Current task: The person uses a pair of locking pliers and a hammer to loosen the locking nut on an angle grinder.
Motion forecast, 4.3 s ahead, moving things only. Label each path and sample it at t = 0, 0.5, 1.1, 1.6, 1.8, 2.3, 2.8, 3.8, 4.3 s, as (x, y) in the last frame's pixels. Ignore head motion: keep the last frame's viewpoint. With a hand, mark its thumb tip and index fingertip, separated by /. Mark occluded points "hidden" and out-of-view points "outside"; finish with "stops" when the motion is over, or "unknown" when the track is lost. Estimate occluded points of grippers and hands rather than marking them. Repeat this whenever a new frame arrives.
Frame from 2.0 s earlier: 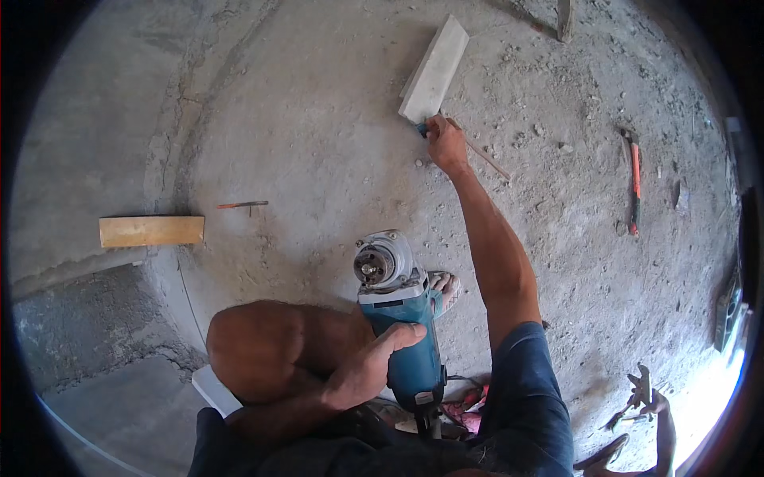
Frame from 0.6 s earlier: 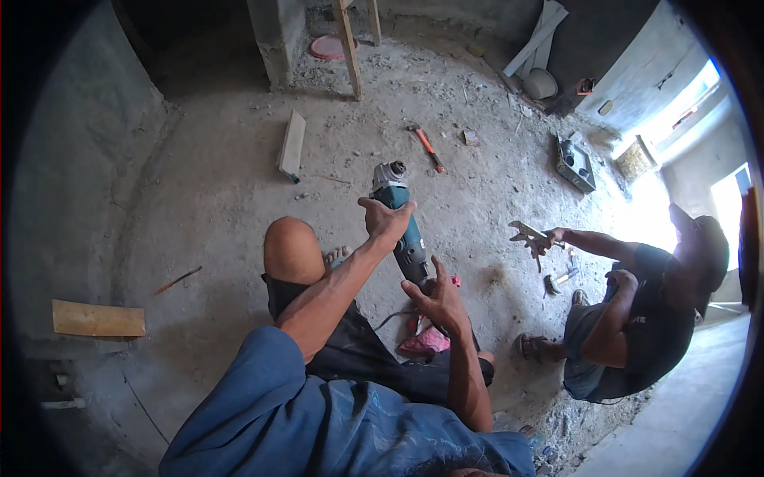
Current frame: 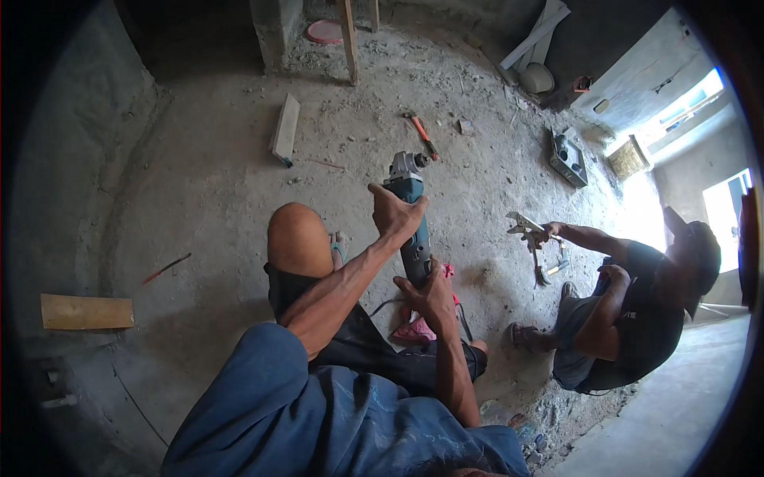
teal angle grinder: (409, 217) (440, 214) (447, 220) (438, 243) (420, 241) (367, 196) (373, 204) (375, 202) (384, 196)
red and pink plastic bag: (414, 324) (414, 324) (414, 324) (414, 324) (414, 324) (429, 296) (429, 301) (430, 294) (430, 294)
left hand: (426, 198)/(387, 190) (453, 195)/(413, 186) (447, 196)/(453, 199) (448, 214)/(445, 224) (439, 211)/(432, 217) (394, 151)/(392, 160) (390, 160)/(390, 171) (382, 166)/(378, 179) (399, 169)/(392, 176)
right hand: (397, 281)/(434, 256) (434, 268)/(464, 250) (449, 278)/(489, 251) (475, 270)/(479, 269) (498, 286)/(493, 289) (429, 304)/(443, 281) (420, 300)/(422, 290) (539, 280)/(548, 273) (535, 278)/(539, 267)

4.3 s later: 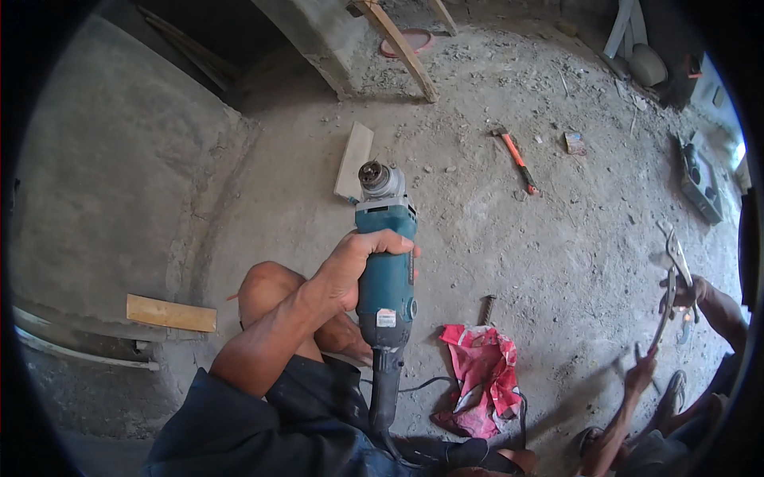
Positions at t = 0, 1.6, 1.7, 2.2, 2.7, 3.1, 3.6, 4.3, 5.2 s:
teal angle grinder: (386, 280) (424, 324) (435, 322) (446, 329) (450, 328) (451, 329) (450, 332) (451, 328) (443, 329)
yellow-handled claw hammer: hidden (521, 272) (481, 255) (488, 259) (481, 261) (498, 261) (483, 272) (479, 274) (482, 266)
left hand: (405, 242)/(412, 245) (449, 293)/(444, 291) (458, 296)/(453, 293) (472, 302)/(462, 302) (477, 300)/(467, 302) (476, 303)/(468, 298) (477, 307)/(469, 302) stops
right hand: (642, 361)/(652, 346) (534, 323)/(545, 296) (505, 309)/(517, 275) (499, 319)/(517, 284) (503, 317)/(518, 284) (507, 322)/(523, 288) (503, 325)/(518, 289) stops

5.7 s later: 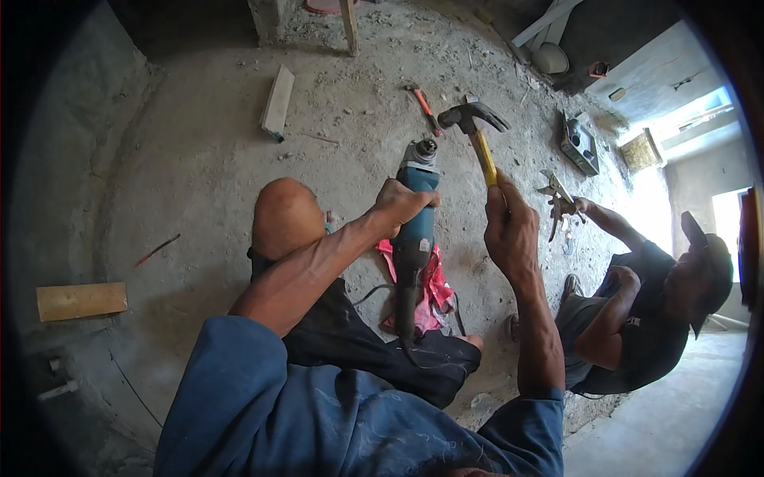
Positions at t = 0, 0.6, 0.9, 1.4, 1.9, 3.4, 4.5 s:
teal angle grinder: (414, 222) (414, 222) (421, 218) (422, 221) (425, 221) (422, 222) (429, 234)
yellow-handled claw hammer: (483, 155) (482, 156) (486, 192) (482, 188) (474, 188) (502, 166) (500, 141)
left hand: (436, 202)/(427, 200) (438, 203)/(430, 202) (445, 196)/(436, 196) (447, 199)/(440, 199) (450, 201)/(441, 200) (447, 203)/(438, 197) (453, 210)/(440, 205)
right hand: (492, 189)/(491, 170) (495, 190)/(496, 170) (491, 212)/(495, 190) (482, 211)/(486, 194) (477, 212)/(481, 194) (518, 189)/(500, 179) (528, 164)/(522, 160)

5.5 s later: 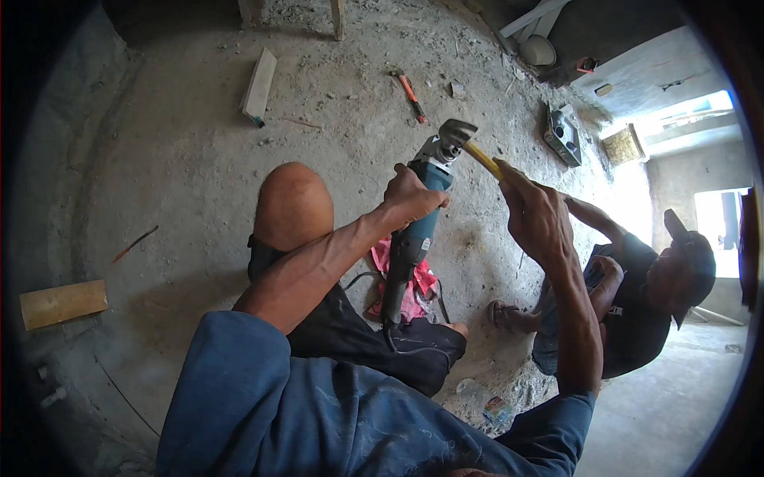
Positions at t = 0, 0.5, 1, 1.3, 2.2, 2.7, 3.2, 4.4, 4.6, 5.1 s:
teal angle grinder: (417, 222) (425, 219) (424, 216) (426, 215) (424, 219) (421, 218) (417, 214) (448, 220) (440, 233) (423, 243)
yellow-handled claw hammer: (480, 156) (486, 183) (509, 200) (507, 182) (491, 168) (505, 177) (468, 254) (472, 245) stops
left hand: (440, 200)/(423, 197) (449, 197)/(437, 201) (445, 195)/(436, 198) (452, 197)/(445, 195) (449, 199)/(437, 202) (445, 199)/(431, 202) (439, 192)/(405, 173) (431, 154)/(473, 183) (425, 173)/(465, 198) (409, 171)/(452, 203)
right hand: (506, 186)/(502, 161) (498, 206)/(497, 176) (502, 211)/(510, 188) (503, 207)/(493, 187) (507, 201)/(508, 182) (510, 210)/(511, 193) (472, 259)/(461, 261) (423, 286)/(459, 245) (420, 302)/(459, 258) (421, 306)/(435, 266)

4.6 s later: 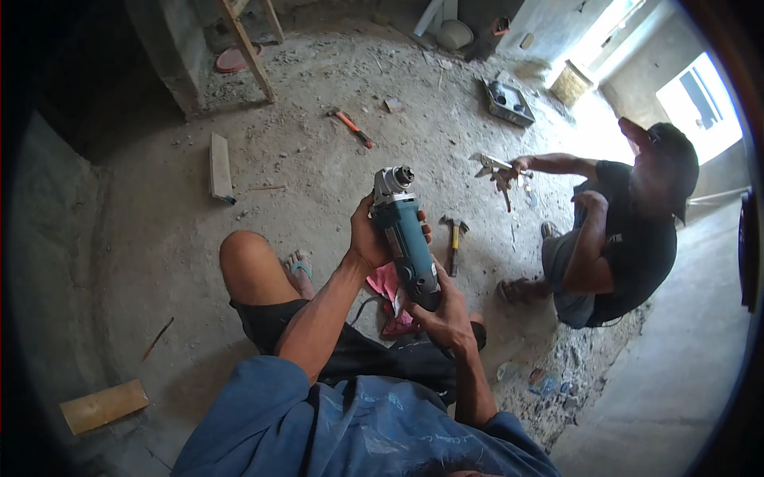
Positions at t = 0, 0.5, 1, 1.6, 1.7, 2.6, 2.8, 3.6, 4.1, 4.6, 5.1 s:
teal angle grinder: (405, 238) (389, 252) (363, 242) (366, 244) (368, 246) (380, 259) (385, 258) (383, 260) (385, 262) (390, 268) (395, 273)
silver locking pliers: (495, 168) (495, 168) (495, 168) (491, 168) (491, 178) (484, 224) (476, 228) (478, 242) (493, 240) (460, 252) (440, 252)
left hand: (372, 192)/(415, 199) (353, 196)/(401, 208) (326, 182)/(377, 195) (329, 188)/(378, 201) (333, 189)/(382, 202) (346, 199)/(393, 215) (350, 201)/(395, 218) (351, 204)/(396, 224) (354, 207)/(398, 222) (363, 211)/(402, 226) (369, 217)/(408, 230)
right hand: (410, 304)/(433, 254) (408, 307)/(412, 268) (500, 200)/(533, 183) (495, 205)/(528, 173) (498, 206)/(528, 184) (450, 268)/(457, 251) (463, 265)/(460, 255) (469, 289)/(466, 266) (491, 333)/(473, 262) (464, 321)/(473, 288) (446, 309)/(453, 287)

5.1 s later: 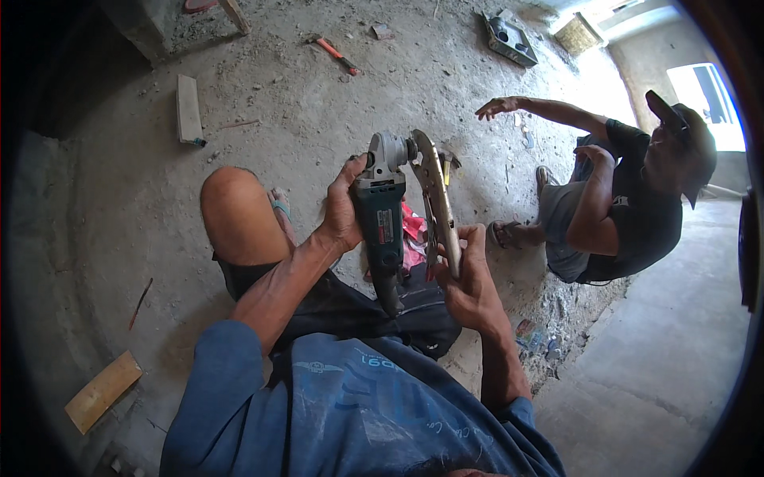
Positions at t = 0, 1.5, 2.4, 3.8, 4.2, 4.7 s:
teal angle grinder: (382, 218) (389, 228) (385, 234) stops
silver locking pliers: (434, 197) (450, 207) (446, 219) (458, 234) (451, 237) (462, 231)
left hand: (352, 154)/(397, 168) (373, 165)/(407, 180) (375, 174)/(407, 186) (382, 183)/(411, 201) (382, 190)/(415, 202) (379, 190)/(410, 201)
right hand: (440, 262)/(448, 237) (454, 278)/(466, 254) (451, 283)/(464, 261) (469, 299)/(470, 270) (463, 310)/(464, 275) (482, 299)/(479, 273)

